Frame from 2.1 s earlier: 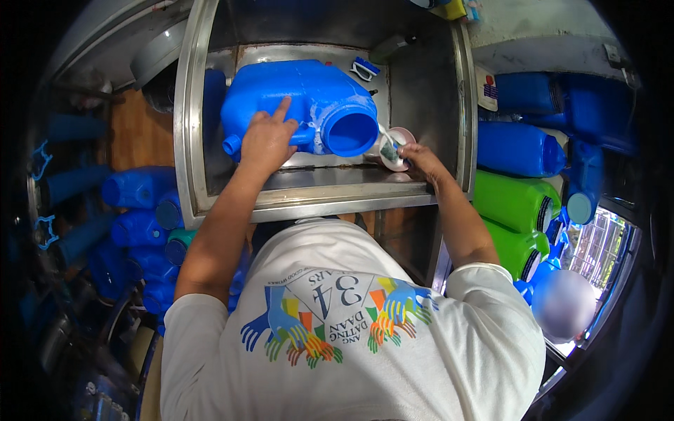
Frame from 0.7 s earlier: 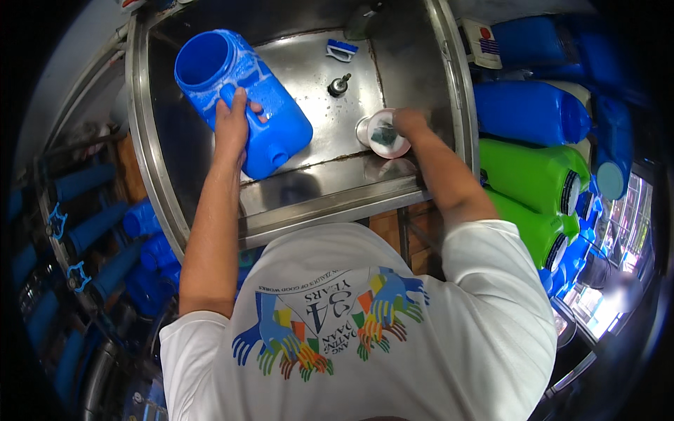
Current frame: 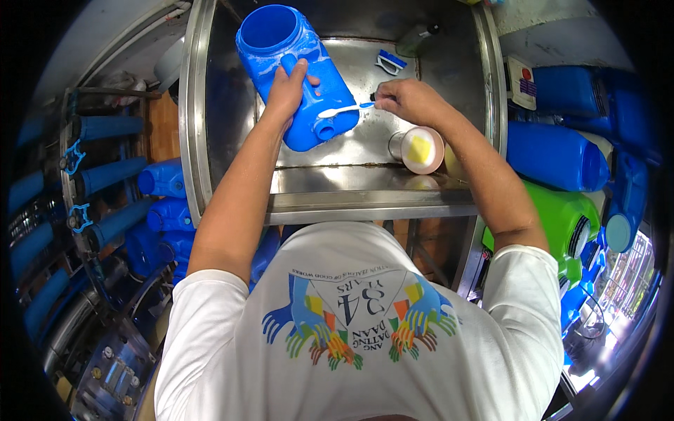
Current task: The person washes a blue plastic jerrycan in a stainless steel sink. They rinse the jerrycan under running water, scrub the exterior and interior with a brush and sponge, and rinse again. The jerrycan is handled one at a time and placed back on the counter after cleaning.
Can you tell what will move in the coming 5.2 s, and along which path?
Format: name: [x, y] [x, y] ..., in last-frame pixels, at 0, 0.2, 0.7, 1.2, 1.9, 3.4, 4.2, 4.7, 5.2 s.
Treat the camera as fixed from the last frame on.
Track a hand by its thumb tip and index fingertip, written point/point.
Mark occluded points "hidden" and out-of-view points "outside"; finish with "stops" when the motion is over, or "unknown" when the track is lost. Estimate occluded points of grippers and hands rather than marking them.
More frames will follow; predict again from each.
blue plastic jerrycan: [298, 79] [298, 77] [300, 64] [299, 64] [302, 65] [304, 59] [307, 61] [305, 97] [293, 91]
white and blue toothbrush: [353, 107] [361, 117] [349, 135] [346, 103] [342, 105] [347, 121] [359, 101] [397, 117] [307, 91]
left hand: [303, 61]/[305, 67] [303, 55]/[309, 61] [308, 35]/[307, 41] [308, 39]/[306, 45] [308, 46]/[313, 53] [309, 37]/[313, 47] [316, 42]/[316, 54] [304, 87]/[318, 67] [332, 165]/[318, 163]
right hand: [369, 107]/[375, 102] [370, 122]/[372, 124] [346, 126]/[339, 134] [343, 124]/[341, 135] [363, 116]/[366, 117] [368, 134]/[373, 136] [376, 100]/[384, 96] [412, 128]/[416, 133] [332, 81]/[341, 75]

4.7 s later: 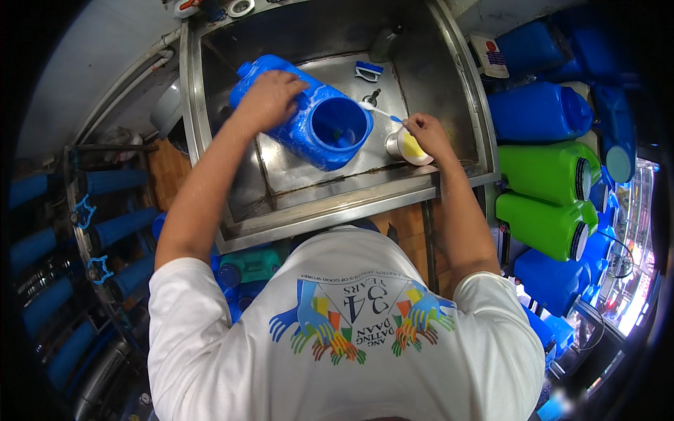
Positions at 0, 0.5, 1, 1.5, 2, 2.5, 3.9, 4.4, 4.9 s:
blue plastic jerrycan: [302, 114] [290, 110] [321, 103] [323, 112] [325, 111] [331, 104] [320, 114] [315, 114] [312, 116]
white and blue toothbrush: [386, 115] [303, 108] [370, 132] [431, 137] [423, 125] [405, 84] stops
blue and white scrub brush: [368, 72] [368, 72] [368, 72] [368, 72] [368, 72] [368, 72] [407, 141] [398, 109] [395, 106]
left hand: [299, 105]/[308, 84] [339, 169]/[326, 171] [255, 68]/[258, 80] [309, 97]/[308, 74] [379, 105]/[377, 87] [387, 108]/[375, 94] [369, 103]/[361, 94] [354, 98]/[356, 90] [354, 99]/[355, 93]
right hand: [403, 122]/[408, 127] [322, 96]/[328, 88] [386, 145]/[390, 146] [438, 156]/[442, 155] [431, 140]/[432, 132] [373, 96]/[369, 94] [402, 155]/[408, 153] [381, 112]/[390, 110] [377, 107]/[382, 107]

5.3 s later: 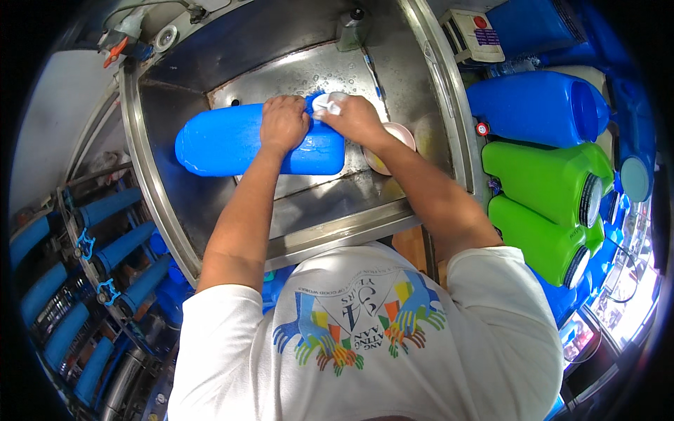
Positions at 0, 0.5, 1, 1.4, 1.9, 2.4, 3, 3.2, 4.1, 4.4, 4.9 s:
blue and white scrub brush: [326, 106] [334, 108] [341, 114] [352, 143] [335, 137] [338, 137] [349, 144] [333, 136] [371, 145] [336, 129] [344, 145]
left hand: [303, 114]/[305, 104] [304, 116]/[309, 104] [309, 125]/[314, 113] [305, 136]/[312, 125] [305, 131]/[311, 118] [304, 132]/[310, 119] [303, 129]/[307, 117] [302, 131]/[306, 117] [324, 146]/[320, 124] [325, 147]/[318, 130] [316, 142]/[321, 122]
right hand: [328, 125]/[338, 110] [331, 116]/[343, 104] [337, 113]/[352, 102] [336, 119]/[347, 116] [331, 150]/[344, 138] [339, 154]/[349, 146] [331, 141]/[340, 135] [325, 146]/[333, 135] [364, 147]/[374, 136] [333, 134]/[340, 131] [332, 141]/[348, 137]

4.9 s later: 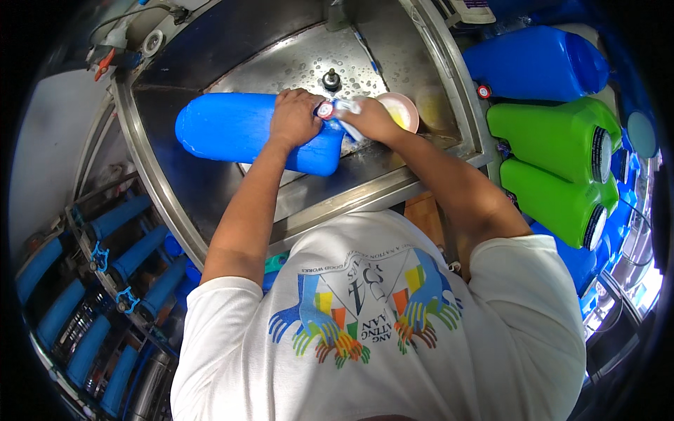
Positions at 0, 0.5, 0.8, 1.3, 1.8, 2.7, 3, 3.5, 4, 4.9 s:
blue and white scrub brush: [345, 119] [350, 119] [329, 114] [343, 107] [362, 125] [311, 50] stops
yellow and green sponge: [396, 117] [396, 117] [396, 117] [396, 117] [396, 117] [381, 127] [377, 124] [351, 90] [294, 142] [312, 138]
left hand: [316, 119]/[319, 100] [315, 119]/[317, 106] [297, 106]/[296, 90] [293, 101]/[289, 83] [297, 101]/[292, 83] [340, 125]/[320, 108] [331, 129]/[316, 114] [330, 119]/[311, 102] [274, 114]/[250, 100] [299, 145]/[267, 107]
right hand: [332, 116]/[348, 111] [335, 97]/[348, 108] [315, 114]/[329, 102] [320, 106]/[339, 97] [345, 108]/[363, 106] [385, 135]/[387, 126] [387, 136]/[388, 128] [351, 97]/[352, 90] [315, 127]/[313, 123] [328, 126]/[333, 117]

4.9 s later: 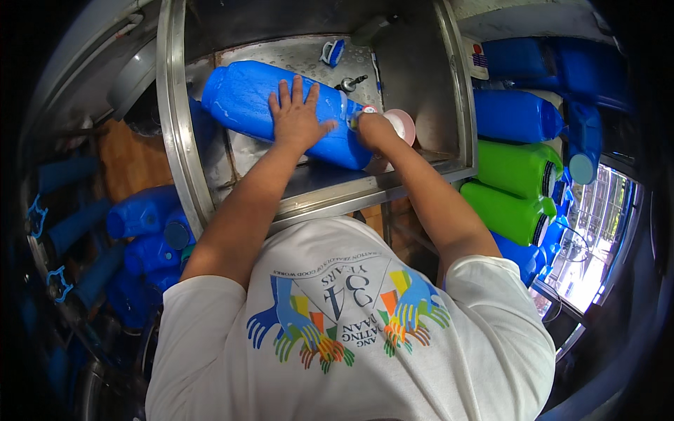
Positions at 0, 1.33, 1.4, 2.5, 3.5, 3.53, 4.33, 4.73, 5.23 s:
blue plastic jerrycan: [289, 114] [295, 119] [296, 120] [302, 116] [297, 124] [297, 124] [314, 130] [314, 123] [320, 116]
yellow and green sponge: [357, 123] [389, 136] [388, 135] [381, 125] [365, 123] [369, 125] [358, 107] [360, 89] [380, 90]
left hand: [332, 127]/[315, 83] [325, 148]/[314, 91] [327, 149]/[314, 92] [331, 147]/[316, 89] [320, 136]/[296, 87] [300, 122]/[270, 81] [236, 110]/[248, 118] [252, 103]/[259, 109] [244, 80]/[255, 86]
right hand: [353, 120]/[356, 115] [384, 139]/[382, 135] [381, 138]/[380, 132] [382, 121]/[378, 119] [374, 124]/[376, 123] [376, 125]/[378, 124] [347, 100]/[360, 95] [338, 88]/[340, 84] [361, 96]/[367, 89]

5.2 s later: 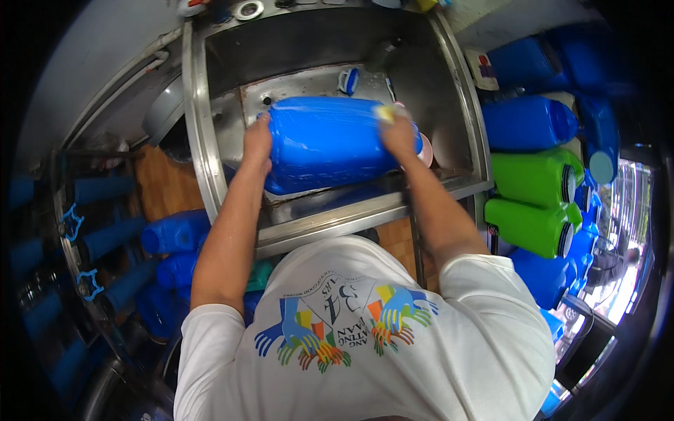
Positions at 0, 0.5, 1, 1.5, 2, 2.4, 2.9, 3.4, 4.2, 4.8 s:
blue plastic jerrycan: [335, 142] [334, 142] [332, 136] [329, 140] [333, 142] [334, 137] [318, 146] [321, 145] [285, 106] [271, 103]
yellow and green sponge: [386, 114] [326, 121] [335, 132] [386, 129] [419, 130] [333, 137] [337, 102] [317, 97] [296, 135] [322, 69]
left hand: [263, 113]/[274, 118] [259, 106]/[270, 112] [261, 89]/[276, 103] [262, 101]/[290, 115] [257, 106]/[267, 112] [265, 71]/[302, 94] [322, 91]/[332, 100] [317, 140]/[304, 120] [291, 170]/[285, 160] [273, 126]/[260, 134]
right hand: [372, 121]/[378, 114] [335, 128]/[341, 115] [331, 148]/[335, 127] [333, 102]/[339, 107] [412, 124]/[409, 128] [335, 149]/[343, 123] [329, 107]/[331, 95] [326, 107]/[326, 100] [315, 144]/[313, 126] [315, 71]/[318, 69]

